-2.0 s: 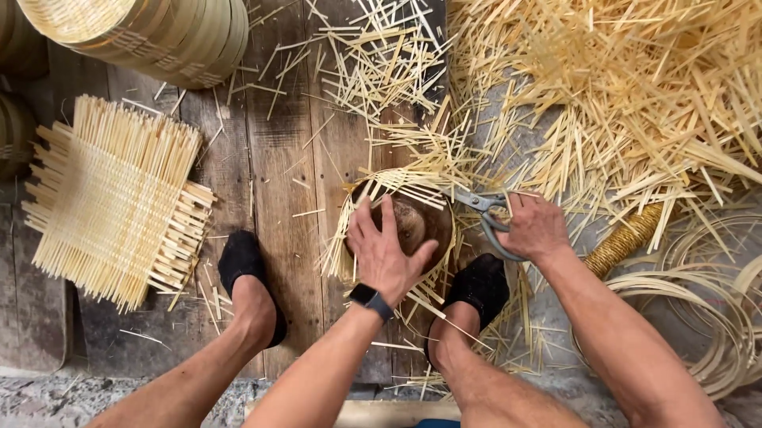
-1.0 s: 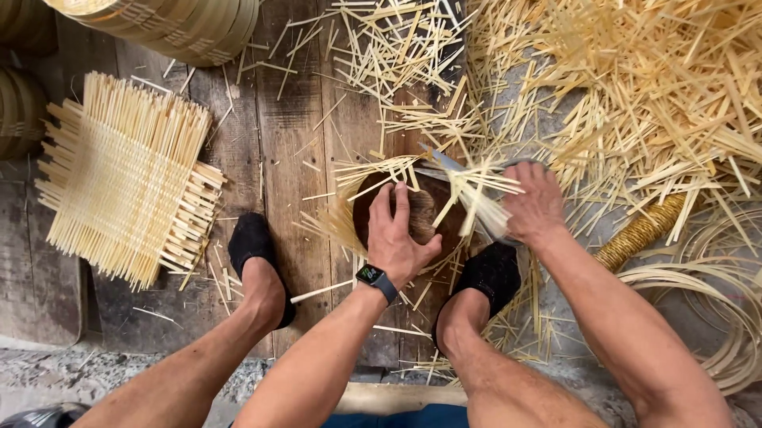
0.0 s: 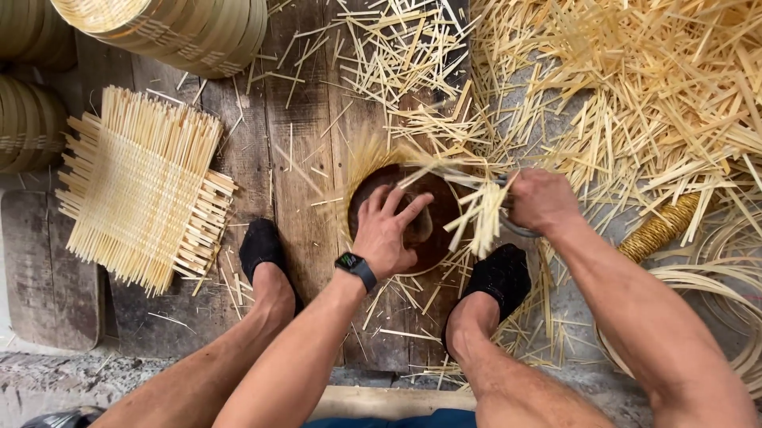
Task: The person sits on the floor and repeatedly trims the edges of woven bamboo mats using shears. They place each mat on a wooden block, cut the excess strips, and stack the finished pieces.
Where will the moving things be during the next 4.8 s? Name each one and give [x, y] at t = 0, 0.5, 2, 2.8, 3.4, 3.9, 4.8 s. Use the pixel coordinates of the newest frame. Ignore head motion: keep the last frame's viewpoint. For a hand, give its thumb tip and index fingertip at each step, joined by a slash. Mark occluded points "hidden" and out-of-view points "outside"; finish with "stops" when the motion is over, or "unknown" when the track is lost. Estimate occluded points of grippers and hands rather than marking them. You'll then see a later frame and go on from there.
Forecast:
large metal shears: [500, 194] [479, 187] [462, 171] [599, 154] stops
round dark wooden mold with knob: [404, 220] [400, 218] [408, 213] [421, 225] [416, 216] [422, 231] [456, 226]
round woven bamboo tray: [404, 220] [400, 218] [408, 213] [422, 224] [417, 216] [421, 232] [444, 204]
left hand: [414, 256]/[434, 198] [420, 251]/[423, 194] [413, 254]/[434, 198] [436, 162]/[418, 166] [371, 172]/[362, 174] [367, 226]/[358, 230] [420, 235]/[409, 198]
right hand: [520, 184]/[520, 188] [509, 192]/[513, 193] [542, 156]/[538, 142] [468, 217]/[477, 208] [467, 227]/[479, 218] [472, 231]/[476, 228] [432, 245]/[476, 196]

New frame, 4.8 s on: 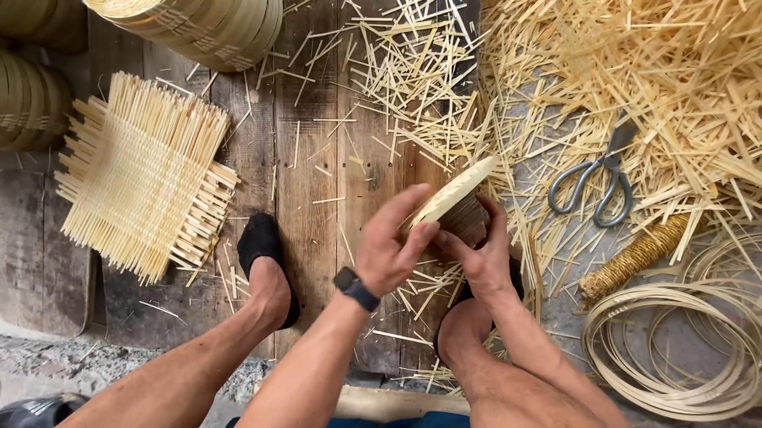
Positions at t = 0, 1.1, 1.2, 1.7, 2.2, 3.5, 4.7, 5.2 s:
round dark wooden mold with knob: [462, 220] [521, 243] [517, 236] [504, 239] [518, 241] [437, 192] [397, 220] [397, 220]
round woven bamboo tray: [454, 194] [394, 213] [387, 199] [377, 123] outside outside outside outside
left hand: [429, 224]/[420, 188] [421, 273]/[430, 246] [405, 259]/[414, 235] [344, 183]/[361, 172] [129, 7]/[144, 10] [169, 152]/[155, 144] outside/[126, 6] outside/[144, 3]
right hand: [437, 238]/[481, 195] [563, 253]/[538, 256] [561, 269]/[543, 286] [538, 261]/[533, 272] [557, 251]/[541, 239] [474, 194]/[444, 183] outside outside

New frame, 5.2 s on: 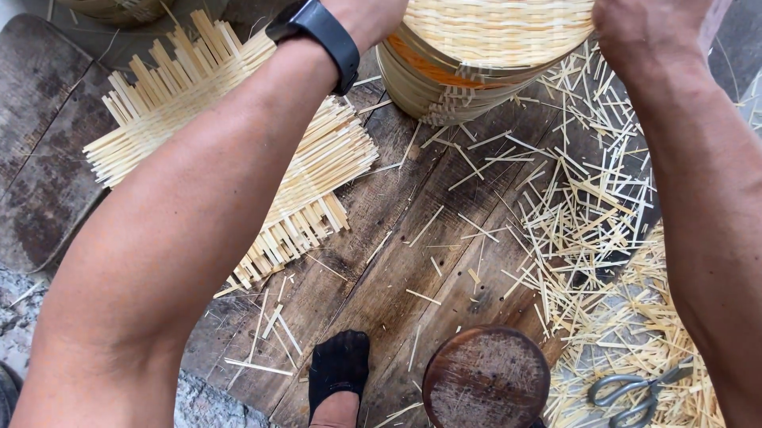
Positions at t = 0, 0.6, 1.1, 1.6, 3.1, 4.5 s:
round woven bamboo tray: [494, 19] [485, 22] [492, 31] [462, 41] hidden hidden
woven bamboo mat: [226, 149] [226, 149] [226, 149] [226, 149] [483, 236] [476, 301]
stack of round bamboo trays: [470, 65] [470, 65] [474, 70] [452, 71] [447, 143] [447, 143]
left hand: outside/[388, 4] outside/[384, 15] [349, 15]/[355, 27] outside/[359, 19] [378, 306]/[369, 309] [440, 379]/[490, 355]
right hand: outside outside [585, 37]/[551, 42] [529, 60]/[496, 63] outside/[587, 414] [503, 383]/[540, 376]

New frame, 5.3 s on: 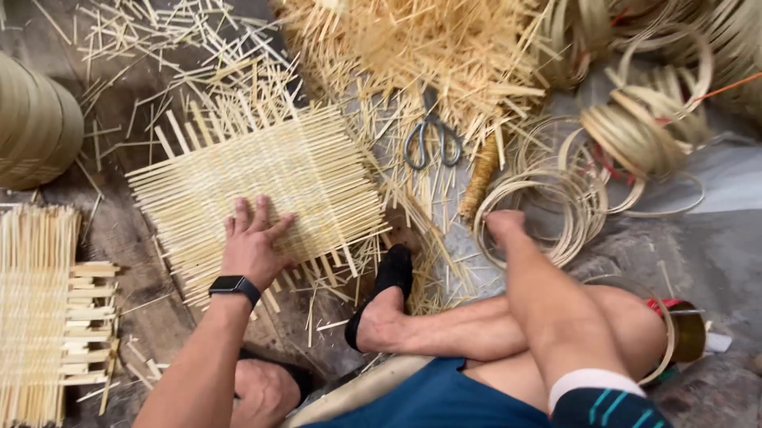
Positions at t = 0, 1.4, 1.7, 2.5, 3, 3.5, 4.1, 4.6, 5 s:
woven bamboo mat: [260, 196] [276, 198] [276, 198] [276, 198] [276, 198] [276, 198] [290, 208] [285, 217] [283, 216]
thin bamboo hoop: [527, 222] [258, 205] [254, 200] [267, 207] [276, 208] [275, 208] [287, 214] [284, 219] [281, 216]
left hand: [300, 259]/[298, 211] [178, 206]/[191, 214] [186, 199]/[198, 203] [201, 229]/[199, 220] [216, 230]/[208, 226] [215, 227]/[209, 220] [255, 164]/[257, 158] [256, 165]/[254, 165] [246, 155]/[251, 173]
right hand: [490, 215]/[496, 217] [326, 172]/[324, 172] [312, 178]/[313, 165] [322, 180]/[322, 174] [326, 178]/[328, 173] [320, 184]/[324, 168] [276, 276]/[257, 230] [264, 167]/[262, 158] [274, 163]/[275, 166]

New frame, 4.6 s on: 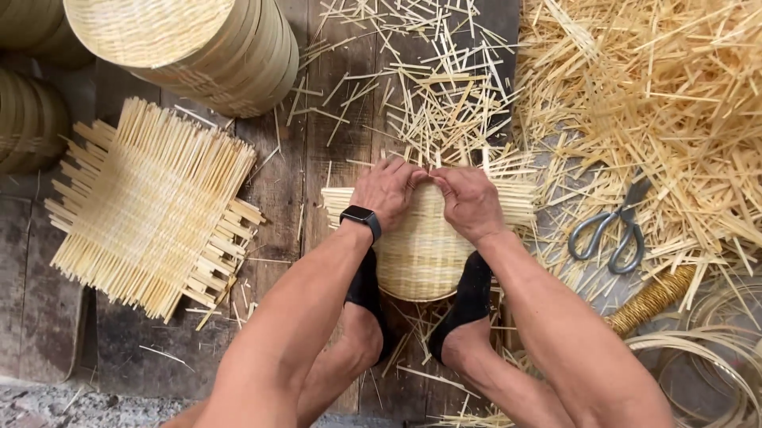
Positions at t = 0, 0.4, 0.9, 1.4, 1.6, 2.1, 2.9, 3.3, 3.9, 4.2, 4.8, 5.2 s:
large metal shears: [620, 216] [620, 216] [620, 216] [620, 216] [620, 216] [599, 214] [478, 253] [517, 269] [510, 235] [505, 226] [514, 235] [508, 230]
round dark wooden mold with knob: hidden hidden hidden hidden hidden [418, 230] [425, 223] [427, 234] [444, 240] [449, 242] [430, 237] [444, 235]
woven bamboo mat: [423, 235] [418, 230] [423, 227] [419, 208] [453, 182] [414, 225] [420, 220] [424, 231] [441, 237] [445, 238] [428, 237] [440, 234]
thin bamboo hoop: [423, 239] [418, 231] [423, 228] [419, 209] [455, 184] [418, 230] [425, 223] [427, 234] [444, 240] [449, 242] [430, 237] [444, 235]
left hand: [423, 173]/[416, 168] [415, 156]/[407, 172] [405, 155]/[403, 171] [416, 163]/[398, 165] [445, 186]/[423, 182] [430, 260]/[407, 218] [445, 256]/[424, 196] [451, 259]/[433, 198] [445, 271]/[464, 212] [435, 276]/[472, 225] [424, 177]/[423, 179] [462, 223]/[426, 188]
right hand: [433, 181]/[434, 170] [440, 177]/[435, 178] [458, 165]/[448, 174] [581, 176]/[583, 187] [684, 246]/[685, 246] [563, 242]/[593, 242] [477, 263]/[479, 275] [507, 274]/[528, 271] [518, 241]/[538, 242] [516, 234]/[533, 232] [513, 247]/[536, 240] [517, 242]/[535, 241]

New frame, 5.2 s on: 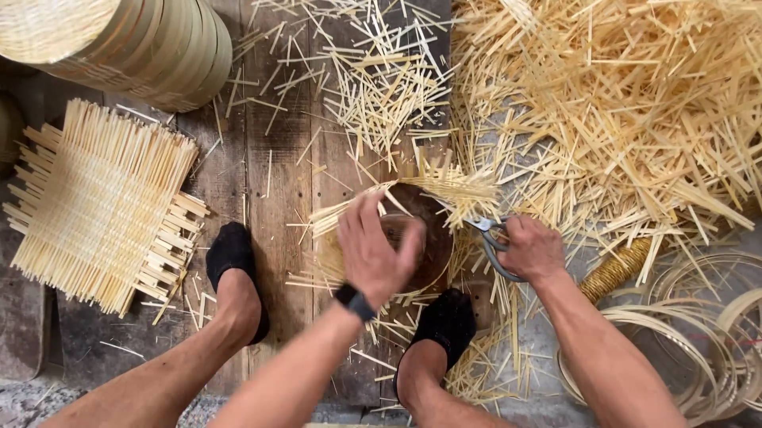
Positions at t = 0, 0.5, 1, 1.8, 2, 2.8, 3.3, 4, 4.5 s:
large metal shears: [486, 228] [478, 231] [471, 213] [475, 207] [476, 216] [479, 223] [481, 221] [527, 279] [579, 198]
left hand: [419, 224]/[377, 190] [420, 260]/[392, 200] [404, 274]/[420, 212] [402, 275]/[425, 220] [416, 267]/[400, 198] [410, 270]/[417, 207] [392, 276]/[420, 216] [395, 278]/[430, 228] [401, 191]/[391, 177]
right hand: [494, 241]/[513, 239] [480, 238]/[506, 241] [489, 230]/[511, 236] [492, 221]/[504, 213] [490, 229]/[494, 229] [484, 230]/[502, 224] [496, 241]/[510, 226] [519, 294]/[533, 309] [559, 217]/[588, 223]

